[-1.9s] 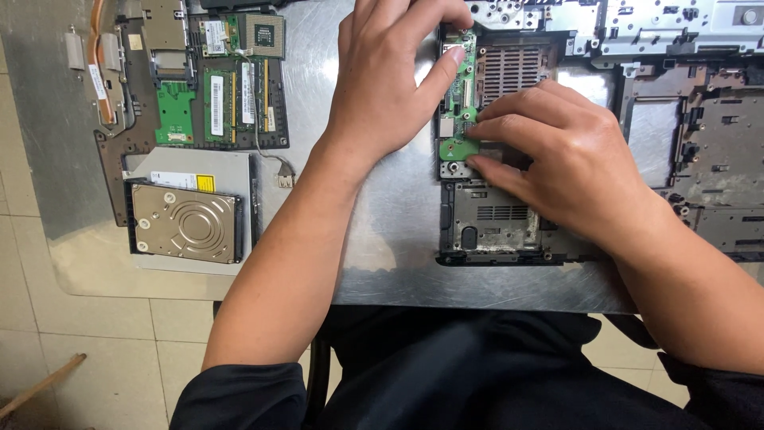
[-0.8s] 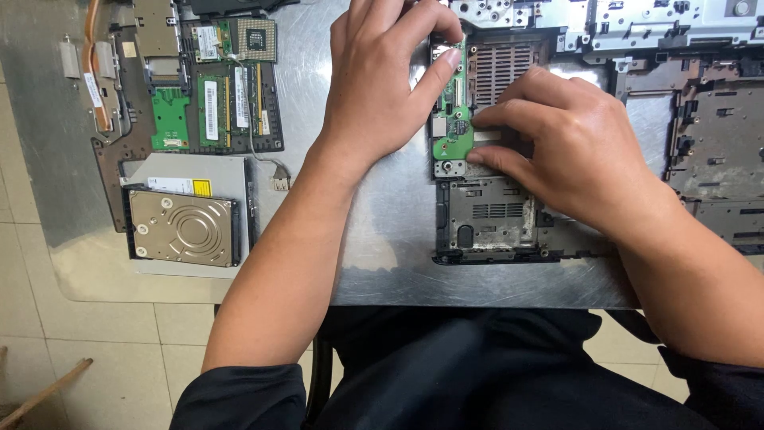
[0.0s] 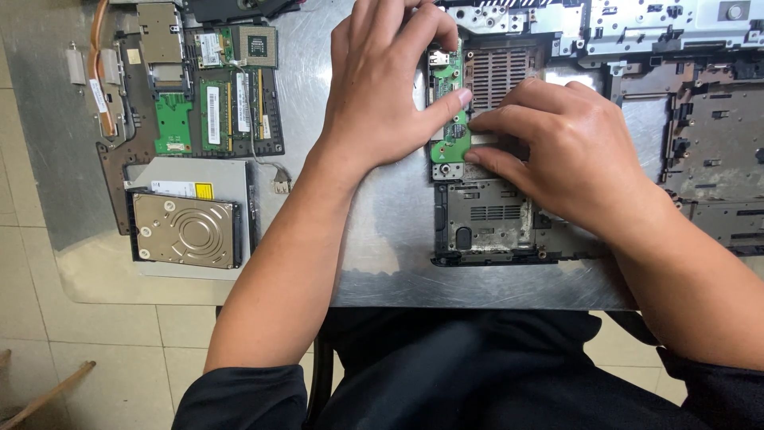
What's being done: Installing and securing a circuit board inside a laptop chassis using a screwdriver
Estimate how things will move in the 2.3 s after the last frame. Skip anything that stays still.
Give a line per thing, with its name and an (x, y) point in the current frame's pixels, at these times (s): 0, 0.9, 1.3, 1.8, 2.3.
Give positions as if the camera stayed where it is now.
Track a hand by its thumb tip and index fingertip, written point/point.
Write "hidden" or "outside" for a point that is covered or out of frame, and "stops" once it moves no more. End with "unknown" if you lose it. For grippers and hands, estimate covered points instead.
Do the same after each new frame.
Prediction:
right hand: (467, 150)/(478, 124) (473, 153)/(480, 125) (467, 158)/(480, 126) (472, 146)/(489, 113) outside

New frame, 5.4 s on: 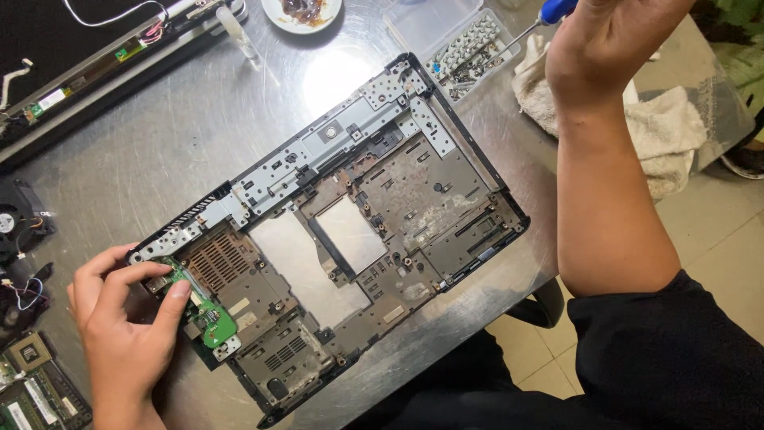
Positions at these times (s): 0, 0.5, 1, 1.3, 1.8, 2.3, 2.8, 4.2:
blue and grey screwdriver: hidden hidden (345, 141) (88, 367) (137, 303) (100, 333) (118, 329) outside
left hand: (182, 282)/(165, 272) (176, 274)/(172, 263) (133, 308)/(138, 293) (139, 327)/(139, 300) (159, 289)/(141, 287) (162, 291)/(142, 293) (175, 293)/(153, 294) (227, 285)/(171, 257)

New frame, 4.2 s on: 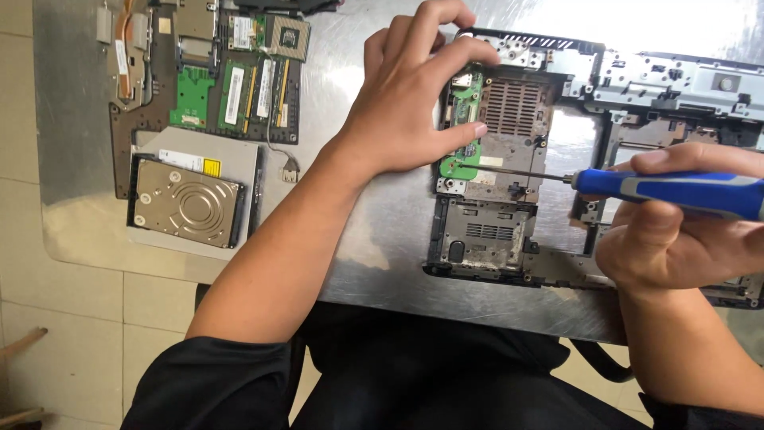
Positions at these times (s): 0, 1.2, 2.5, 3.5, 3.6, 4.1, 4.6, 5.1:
blue and grey screwdriver: (603, 183) (501, 173) (532, 204) (530, 196) (528, 193) (526, 192) (525, 188) (519, 184)
left hand: (481, 135)/(491, 69) (477, 132)/(480, 87) (481, 127)/(481, 84) (479, 127)/(482, 85) (480, 130)/(482, 86) (478, 128)/(486, 47) (484, 118)/(473, 92) (474, 117)/(475, 101)
right hand: (672, 210)/outside (543, 212)/(595, 177) (569, 250)/(649, 240) (595, 252)/(677, 240) (597, 260)/(656, 223) (596, 246)/(658, 225) (599, 251)/(646, 209) (573, 214)/(634, 195)

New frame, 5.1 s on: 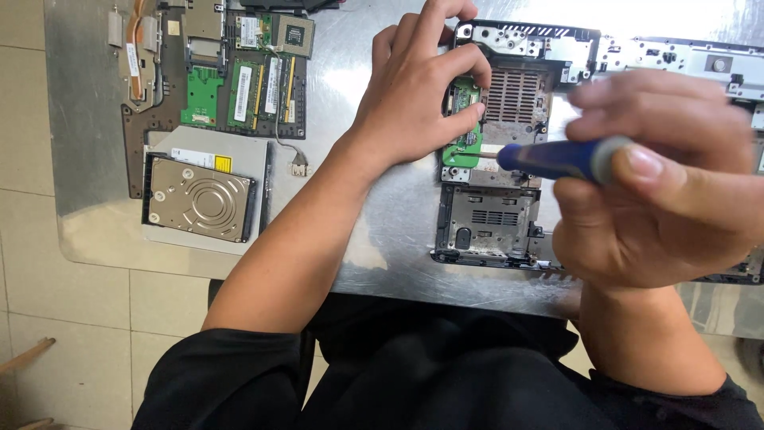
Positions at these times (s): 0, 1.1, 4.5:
blue and grey screwdriver: (530, 158) (526, 165) outside
left hand: (478, 107)/(479, 91) (477, 108)/(480, 53) (492, 79)/(502, 49)
right hand: (583, 183)/(640, 159) (561, 195)/(611, 166) outside

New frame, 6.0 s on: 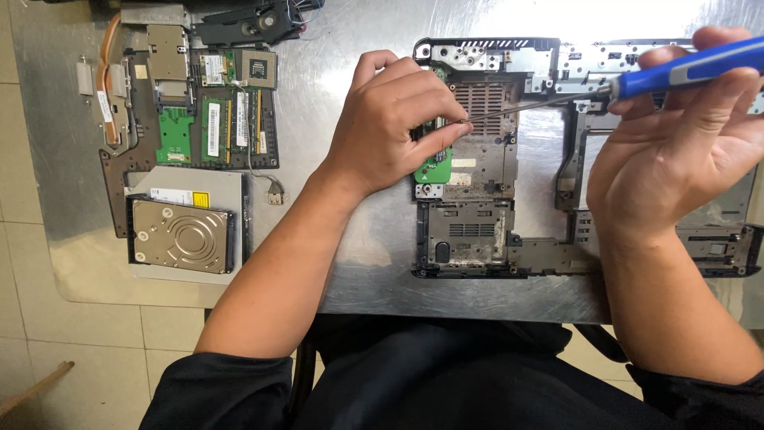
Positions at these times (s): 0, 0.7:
blue and grey screwdriver: (633, 84) (597, 58)
left hand: (470, 124)/(459, 123) (419, 86)/(424, 67)
right hand: (745, 82)/(718, 48) (650, 52)/outside

